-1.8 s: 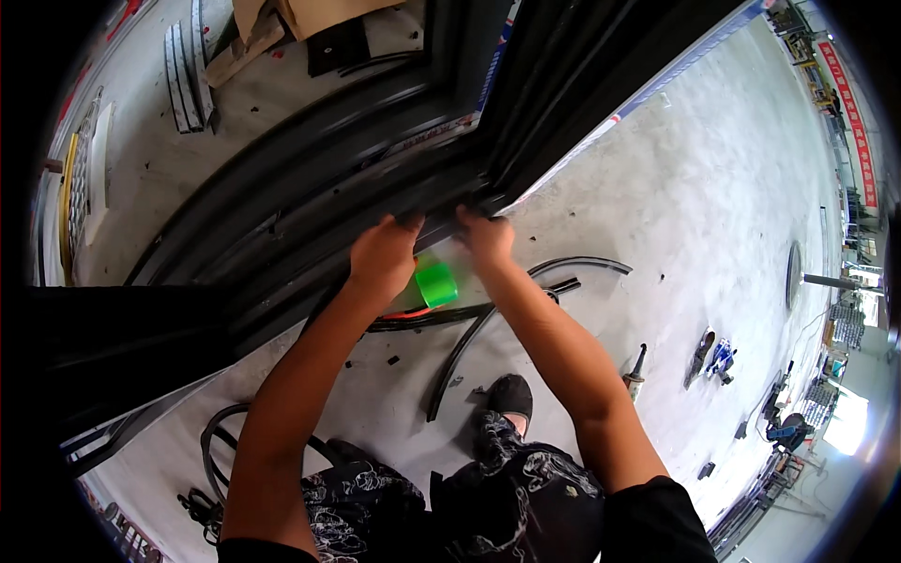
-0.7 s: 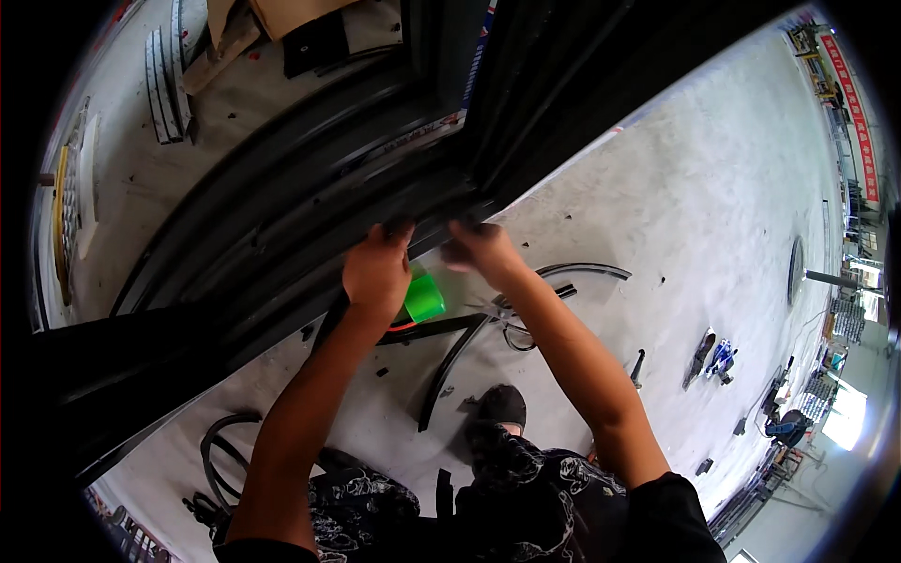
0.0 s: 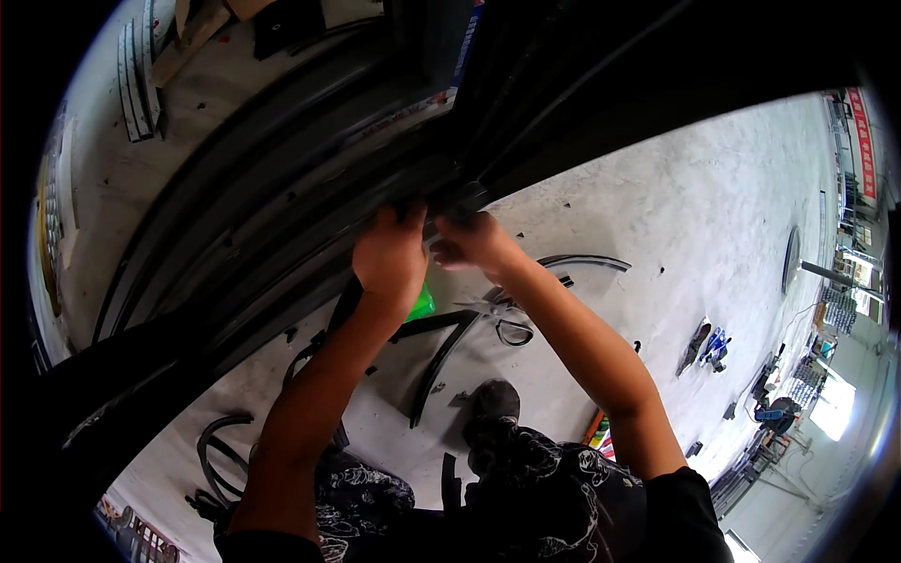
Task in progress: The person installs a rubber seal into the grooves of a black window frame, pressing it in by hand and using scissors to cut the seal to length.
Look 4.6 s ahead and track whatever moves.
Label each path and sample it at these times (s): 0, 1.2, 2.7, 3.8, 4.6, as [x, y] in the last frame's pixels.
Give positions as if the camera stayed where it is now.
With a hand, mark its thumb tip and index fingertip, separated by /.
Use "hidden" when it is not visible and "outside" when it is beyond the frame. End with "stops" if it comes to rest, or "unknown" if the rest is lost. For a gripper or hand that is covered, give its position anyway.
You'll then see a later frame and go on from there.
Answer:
black rubber seal strip: [434, 211] [392, 259] [405, 441] [370, 469] [363, 473]
black-handled metal scissors: [503, 321] [534, 325] [524, 422] [462, 431] [450, 423]
left hand: [405, 232]/[418, 198] [400, 281]/[377, 241] [423, 460]/[432, 418] [345, 488]/[392, 445] [340, 487]/[396, 463]
right hand: [437, 217]/[437, 229] [529, 330]/[528, 307] [535, 429]/[518, 393] [461, 429]/[469, 399] [446, 422]/[459, 392]

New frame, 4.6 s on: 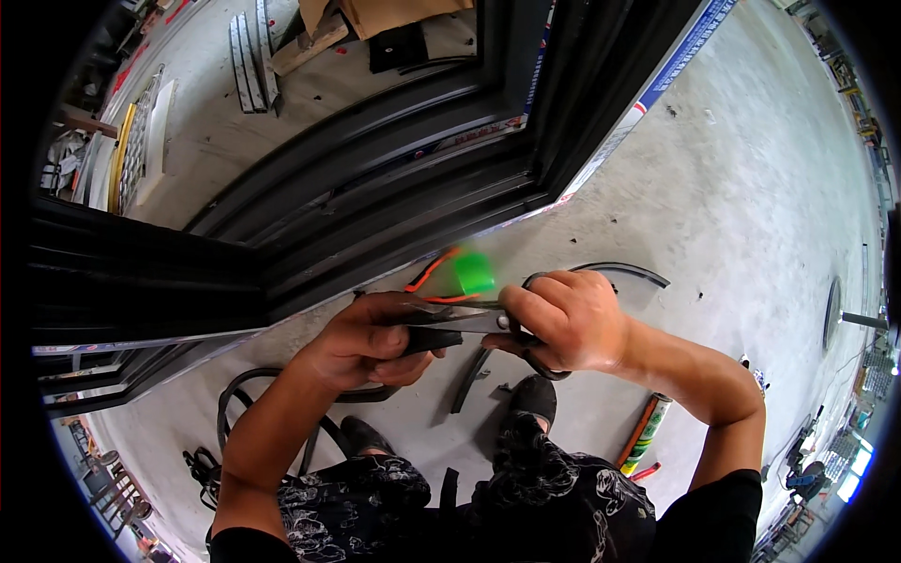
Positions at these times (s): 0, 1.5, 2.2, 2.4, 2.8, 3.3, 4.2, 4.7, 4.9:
black rubber seal strip: [420, 338] [472, 230] [485, 219] [485, 218] [489, 218] [486, 217] [483, 222] stops
black-handled metal scissors: [504, 322] [596, 292] stops
left hand: [398, 332]/[449, 348] [474, 239]/[468, 217] [455, 235]/[472, 210] [451, 233]/[469, 206] [453, 227]/[468, 208] [455, 230]/[465, 215] [450, 239]/[466, 211] stops
right hand: [498, 337]/[515, 302] [493, 224]/[485, 243] [518, 238]/[516, 243] [509, 225]/[507, 233] [511, 207]/[509, 225] [513, 201]/[509, 222] [510, 203]/[511, 223] [500, 207]/[505, 222] [496, 210]/[505, 222]

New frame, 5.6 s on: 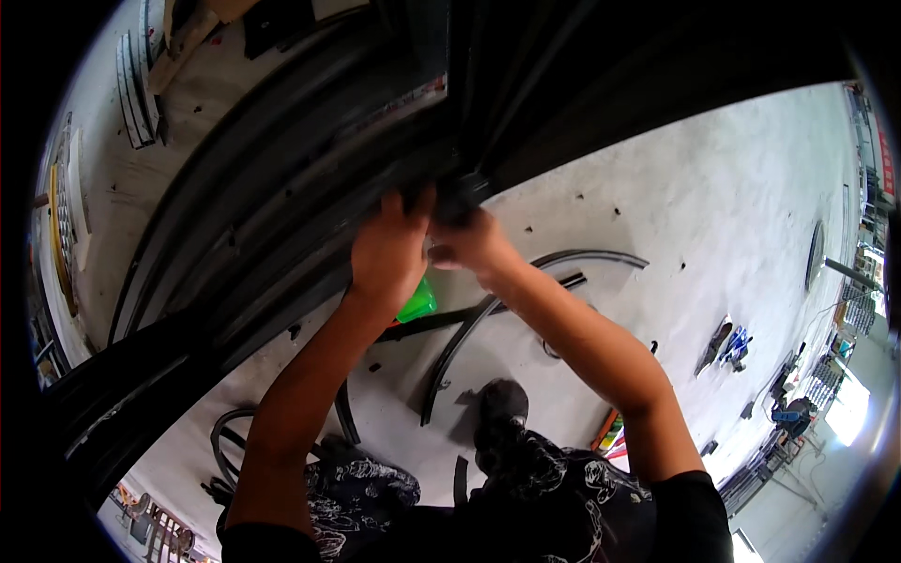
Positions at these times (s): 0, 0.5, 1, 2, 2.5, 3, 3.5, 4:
black rubber seal strip: [442, 205] [438, 198] [395, 228] [380, 234] [386, 229] [369, 239] [367, 245] [362, 249]
left hand: [406, 235]/[425, 188] [412, 219]/[429, 178] [336, 281]/[350, 241] [326, 274]/[340, 235] [326, 269]/[339, 230] [329, 270]/[338, 237] [334, 270]/[340, 237] [337, 266]/[342, 236]
right hand: [425, 221]/[432, 220] [452, 175]/[447, 198] [450, 173]/[450, 201] [409, 206]/[420, 216] [454, 207]/[471, 202] [417, 243]/[402, 211] [409, 232]/[397, 213] [386, 246]/[379, 233]

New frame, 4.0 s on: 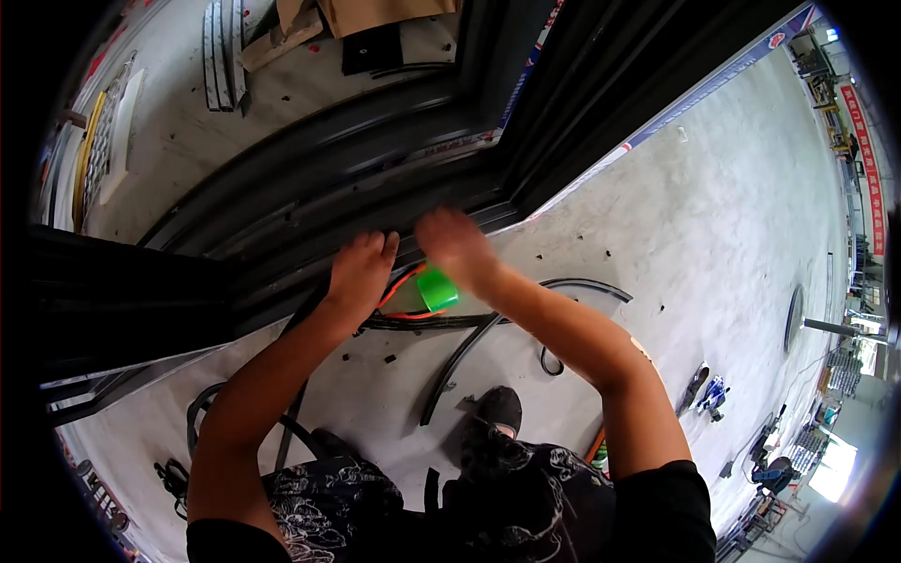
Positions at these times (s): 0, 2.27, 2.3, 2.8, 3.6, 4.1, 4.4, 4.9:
black rubber seal strip: [407, 248] [269, 326] [270, 326] [282, 309] [277, 304] stops
left hand: [380, 258]/[391, 235] [238, 330]/[256, 336] [241, 329]/[258, 335] [257, 305]/[273, 314] [250, 295]/[276, 309] [277, 333]/[261, 318] stops
right hand: [428, 248]/[425, 237] [288, 329]/[281, 306] [288, 329]/[281, 305] [299, 318]/[289, 294] [293, 306]/[279, 289] stops

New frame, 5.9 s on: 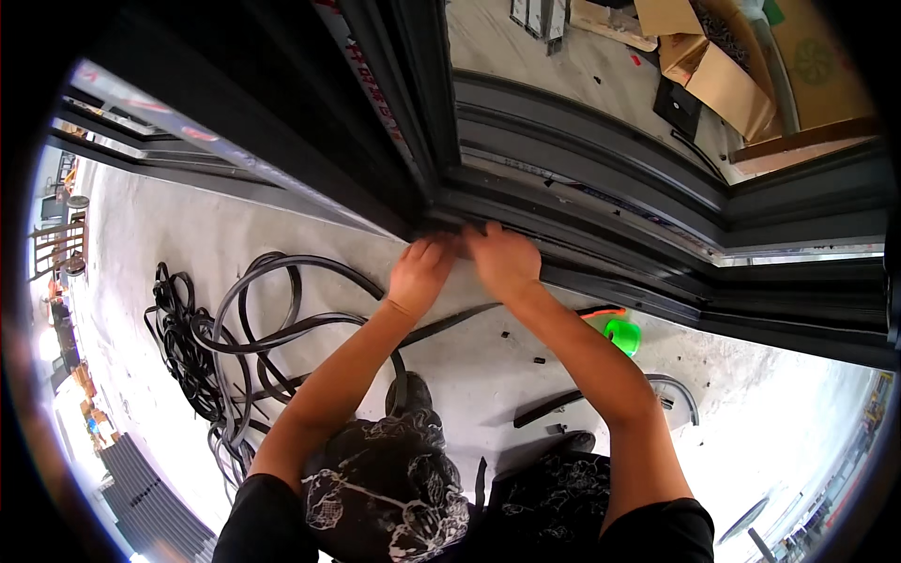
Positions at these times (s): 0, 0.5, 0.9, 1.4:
black rubber seal strip: [462, 241] [477, 245] [496, 261] [608, 236]
left hand: [442, 261]/[457, 239] [450, 259]/[458, 238] [459, 241]/[484, 248] [626, 276]/[637, 266]
right hand: [480, 248]/[470, 226] [493, 260]/[503, 238] [511, 283]/[530, 266] [666, 367]/[676, 358]

